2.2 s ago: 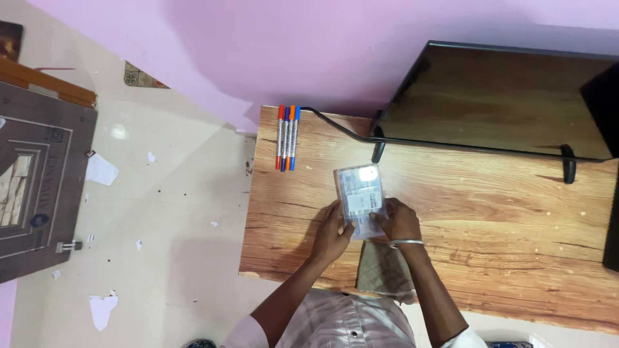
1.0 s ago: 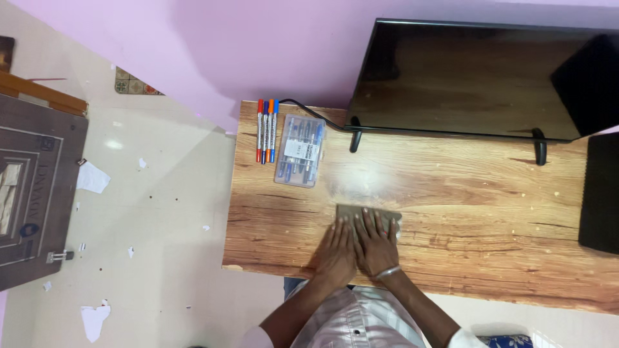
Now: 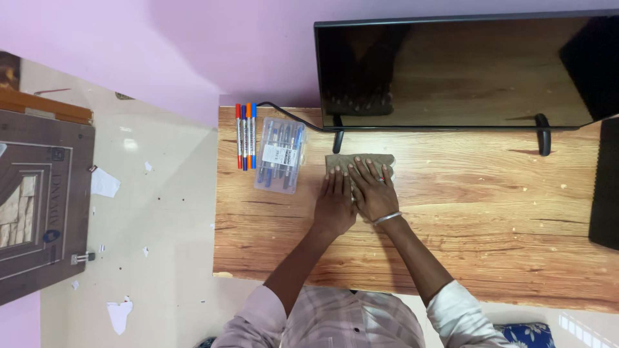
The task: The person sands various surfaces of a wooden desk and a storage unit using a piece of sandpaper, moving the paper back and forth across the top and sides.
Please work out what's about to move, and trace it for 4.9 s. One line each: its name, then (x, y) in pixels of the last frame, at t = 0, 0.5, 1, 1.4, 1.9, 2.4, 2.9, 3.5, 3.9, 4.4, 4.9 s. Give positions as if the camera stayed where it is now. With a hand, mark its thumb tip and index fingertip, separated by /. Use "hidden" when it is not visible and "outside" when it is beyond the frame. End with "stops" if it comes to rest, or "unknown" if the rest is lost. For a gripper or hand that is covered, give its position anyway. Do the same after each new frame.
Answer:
grey-brown piece of sandpaper: (360, 175) (384, 145) (467, 144) (434, 183) (440, 200) (331, 257) (407, 282) (449, 207) (489, 140) (557, 169) (567, 148)
left hand: (354, 203)/(345, 173) (378, 162)/(372, 137) (452, 166)/(451, 136) (418, 207)/(417, 177) (417, 219)/(425, 189) (322, 287)/(316, 254) (377, 315)/(392, 274) (438, 250)/(437, 203) (481, 167)/(470, 128) (531, 200)/(543, 165) (546, 203)/(549, 167)
right hand: (354, 188)/(351, 166) (376, 151)/(381, 130) (461, 146)/(470, 125) (418, 193)/(428, 170) (425, 207)/(437, 186) (320, 268)/(325, 244) (388, 293)/(401, 271) (435, 214)/(438, 191) (474, 143)/(477, 124) (549, 173)/(557, 151) (562, 157)/(557, 138)

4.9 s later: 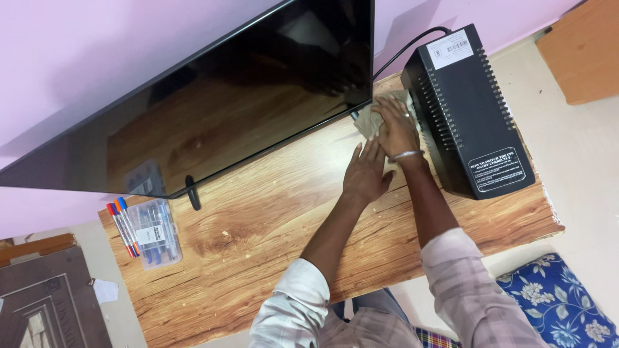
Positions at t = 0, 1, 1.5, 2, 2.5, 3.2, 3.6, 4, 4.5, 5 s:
grey-brown piece of sandpaper: (383, 117) (325, 274) (396, 263) (367, 229) (386, 160) (372, 193) (311, 189) (323, 258) (299, 261) (290, 219)
left hand: (393, 174)/(381, 139) (322, 309)/(312, 284) (378, 294)/(380, 266) (385, 269)/(356, 234) (399, 205)/(370, 169) (388, 237)/(365, 205) (341, 224)/(309, 199) (338, 301)/(317, 270) (307, 300)/(289, 273) (299, 254)/(281, 226)
right hand: (386, 126)/(373, 112) (321, 292)/(312, 268) (389, 272)/(391, 245) (367, 244)/(357, 220) (377, 175)/(376, 146) (369, 203)/(361, 177) (314, 200)/(300, 179) (321, 271)/(310, 246) (298, 274)/(290, 249) (289, 229)/(282, 203)

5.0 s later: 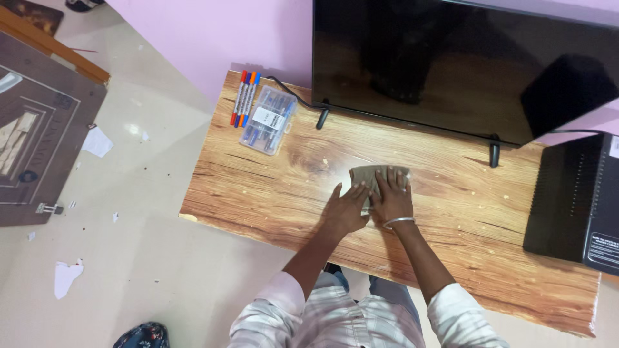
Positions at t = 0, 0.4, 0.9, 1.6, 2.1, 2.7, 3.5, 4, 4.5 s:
grey-brown piece of sandpaper: (379, 187) (391, 211) (417, 140) (496, 186) (510, 168) (465, 279) (478, 293) (565, 275) (583, 263)
left hand: (367, 217)/(368, 186) (375, 244)/(375, 212) (415, 165)/(402, 139) (477, 219)/(479, 189) (490, 212)/(498, 179) (432, 302)/(446, 275) (448, 323)/(459, 293) (538, 312)/(543, 276) (567, 307)/(557, 275)
right hand: (371, 193)/(379, 170) (386, 220)/(394, 198) (412, 147)/(415, 131) (485, 201)/(490, 181) (500, 180)/(506, 158) (454, 284)/(467, 268) (471, 304)/(479, 285) (561, 287)/(560, 263) (576, 278)/(567, 254)

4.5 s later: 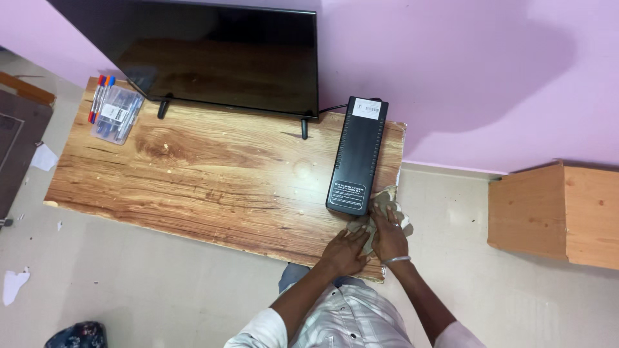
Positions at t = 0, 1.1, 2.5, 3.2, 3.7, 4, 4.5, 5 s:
grey-brown piece of sandpaper: (380, 217) (359, 246) (362, 238) (371, 165) (383, 136) (383, 191) (384, 191) (325, 238)
black UPS power unit: (358, 157) (361, 158) (331, 152) stops
left hand: (367, 258)/(367, 232) (347, 176)/(336, 172) (330, 229)/(335, 215) (384, 188)/(359, 161) (395, 156)/(380, 132) (393, 215)/(385, 182) (392, 224)/(382, 188) (333, 275)/(319, 239)
right hand: (380, 232)/(372, 212) (367, 184)/(370, 176) (357, 232)/(372, 208) (367, 181)/(355, 153) (385, 147)/(385, 123) (390, 205)/(393, 180) (386, 201)/(390, 177) (324, 251)/(323, 224)

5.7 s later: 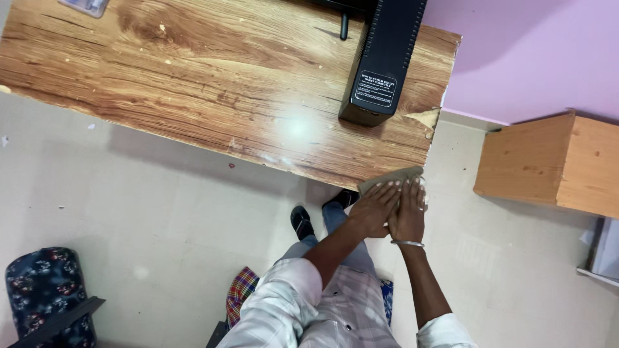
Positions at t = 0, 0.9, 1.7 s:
grey-brown piece of sandpaper: (393, 187) (315, 159) (431, 195)
left hand: (392, 227)/(399, 188) (316, 194)/(311, 161) (428, 213)/(434, 177)
right hand: (394, 208)/(404, 181) (317, 188)/(312, 148) (431, 196)/(432, 177)

